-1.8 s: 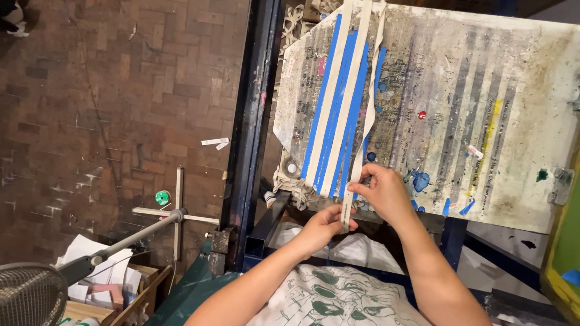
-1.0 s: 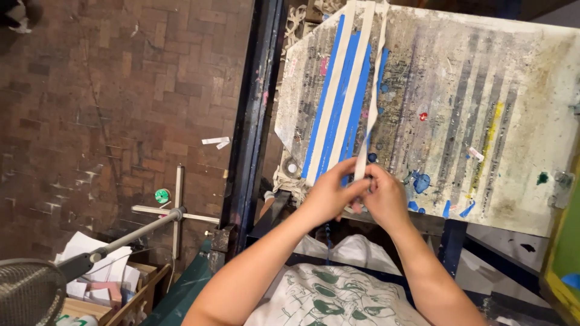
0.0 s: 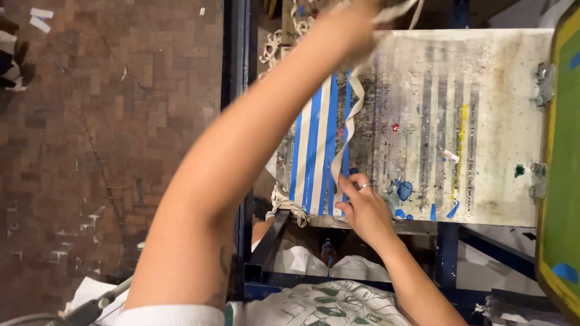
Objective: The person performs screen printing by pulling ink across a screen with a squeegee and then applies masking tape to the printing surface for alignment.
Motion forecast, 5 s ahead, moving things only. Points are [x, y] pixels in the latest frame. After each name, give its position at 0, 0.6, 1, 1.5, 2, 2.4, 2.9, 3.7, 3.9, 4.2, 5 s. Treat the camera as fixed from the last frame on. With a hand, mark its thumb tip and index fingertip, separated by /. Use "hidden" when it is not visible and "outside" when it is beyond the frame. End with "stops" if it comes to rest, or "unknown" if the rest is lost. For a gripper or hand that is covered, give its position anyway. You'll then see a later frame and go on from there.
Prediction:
cream fabric ribbon: [354, 109] [353, 116] [341, 118] [341, 118] [341, 117] [341, 121] [340, 124] [339, 126] [339, 126] [339, 127] [336, 143]
left hand: [349, 115]/[346, 101] [354, 157]/[358, 167] [351, 24]/[352, 4] [350, 39]/outside [347, 39]/outside [353, 49]/[342, 43] [343, 106]/[329, 68] [345, 114]/[338, 64] [345, 115]/[339, 66] [346, 114]/[341, 63] [331, 103]/[314, 69]
right hand: [337, 207]/[336, 181] [335, 204]/[353, 154] [334, 206]/[357, 158] [335, 205]/[352, 161] [336, 206]/[337, 164] [335, 206]/[335, 164] [337, 208]/[334, 166] [338, 208]/[334, 155] [335, 207]/[332, 170] [339, 238]/[333, 203] [343, 251]/[338, 220]

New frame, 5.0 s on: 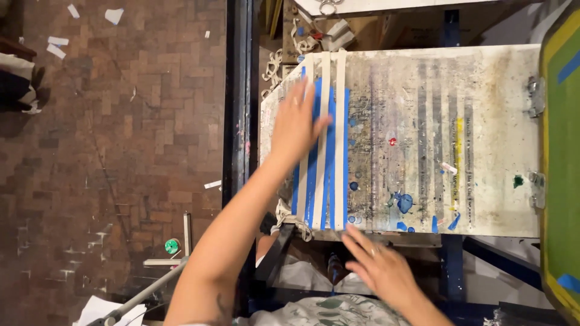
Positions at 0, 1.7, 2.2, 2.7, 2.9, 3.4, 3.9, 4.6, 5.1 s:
green mesh printing screen with metal frame: [563, 158] [563, 158] outside outside outside [377, 165] stops
ink-stained metal squeegee: [535, 317] [535, 317] [535, 317] [535, 317] [535, 317] [535, 317] [535, 317] outside [348, 98]
left hand: [332, 118]/[316, 87] [377, 132]/[343, 83] [380, 134]/[342, 85] [288, 183]/[277, 151] [299, 238]/[287, 207] outside outside [326, 303]/[364, 302] [264, 161]/[257, 116]

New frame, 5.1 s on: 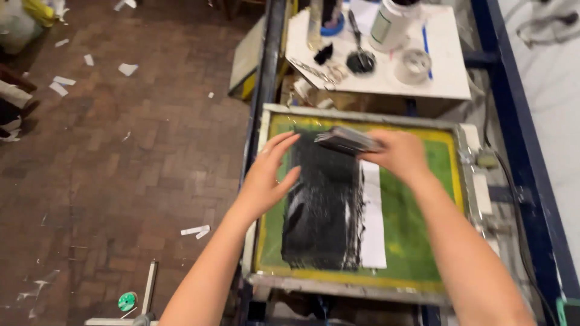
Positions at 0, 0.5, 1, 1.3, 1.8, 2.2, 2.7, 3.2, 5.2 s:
ink-stained metal squeegee: [349, 141] [340, 131] [330, 164] [331, 206] [328, 254] [336, 186] [317, 122] [315, 190] [331, 133]
left hand: [297, 170]/[299, 136] [330, 127]/[331, 129] [319, 166]/[319, 164] [317, 209]/[319, 203] [315, 258]/[316, 252] [321, 187]/[320, 185] [307, 127]/[306, 121] [306, 192]/[303, 190] [279, 308]/[282, 288]
right hand: [358, 157]/[366, 138] [332, 139]/[347, 127] [326, 177]/[343, 162] [327, 217]/[342, 202] [325, 267]/[339, 252] [329, 200]/[346, 183] [316, 132]/[327, 119] [322, 200]/[326, 184] [331, 146]/[359, 141]

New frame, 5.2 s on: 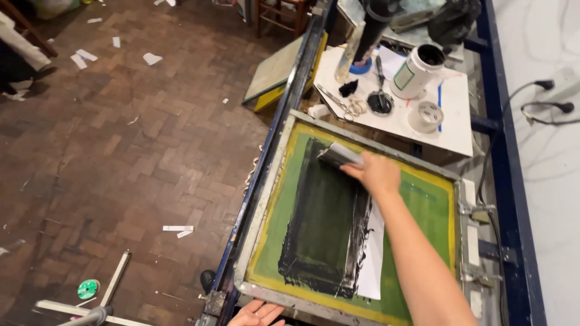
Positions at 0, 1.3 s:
ink-stained metal squeegee: [343, 157] [390, 264]
right hand: [342, 168]/[368, 169] [387, 250]/[392, 253]

